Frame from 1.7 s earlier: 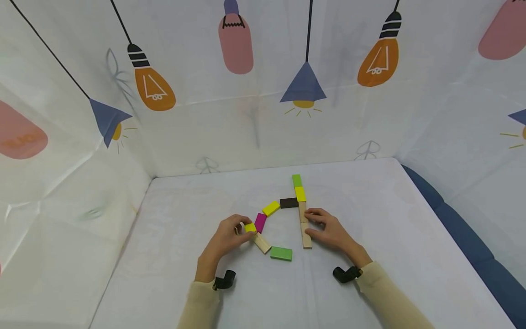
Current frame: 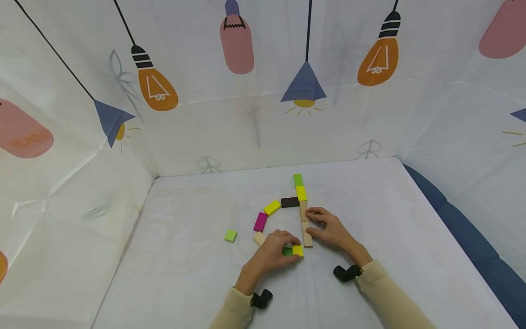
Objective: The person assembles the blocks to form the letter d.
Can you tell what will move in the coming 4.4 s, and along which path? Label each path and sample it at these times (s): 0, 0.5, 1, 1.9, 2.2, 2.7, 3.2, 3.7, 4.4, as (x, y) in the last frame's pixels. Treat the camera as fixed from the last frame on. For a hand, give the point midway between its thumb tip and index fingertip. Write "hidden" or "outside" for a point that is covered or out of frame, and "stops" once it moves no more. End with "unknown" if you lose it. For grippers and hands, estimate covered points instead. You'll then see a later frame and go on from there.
light green square block: (230, 236) (230, 236) (230, 236) (230, 236) (230, 236) (230, 236) (230, 236) (234, 236) (259, 236)
left hand: (303, 256) (304, 258) (301, 251) (247, 230) (237, 232) (232, 237) (232, 241) (237, 241) (262, 242)

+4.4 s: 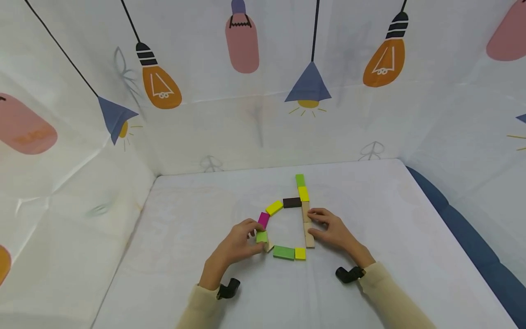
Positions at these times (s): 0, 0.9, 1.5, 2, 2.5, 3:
light green square block: (261, 237) (299, 249) (311, 251) stops
left hand: (265, 242) (302, 254) (314, 256) (315, 257) (314, 258) (295, 247)

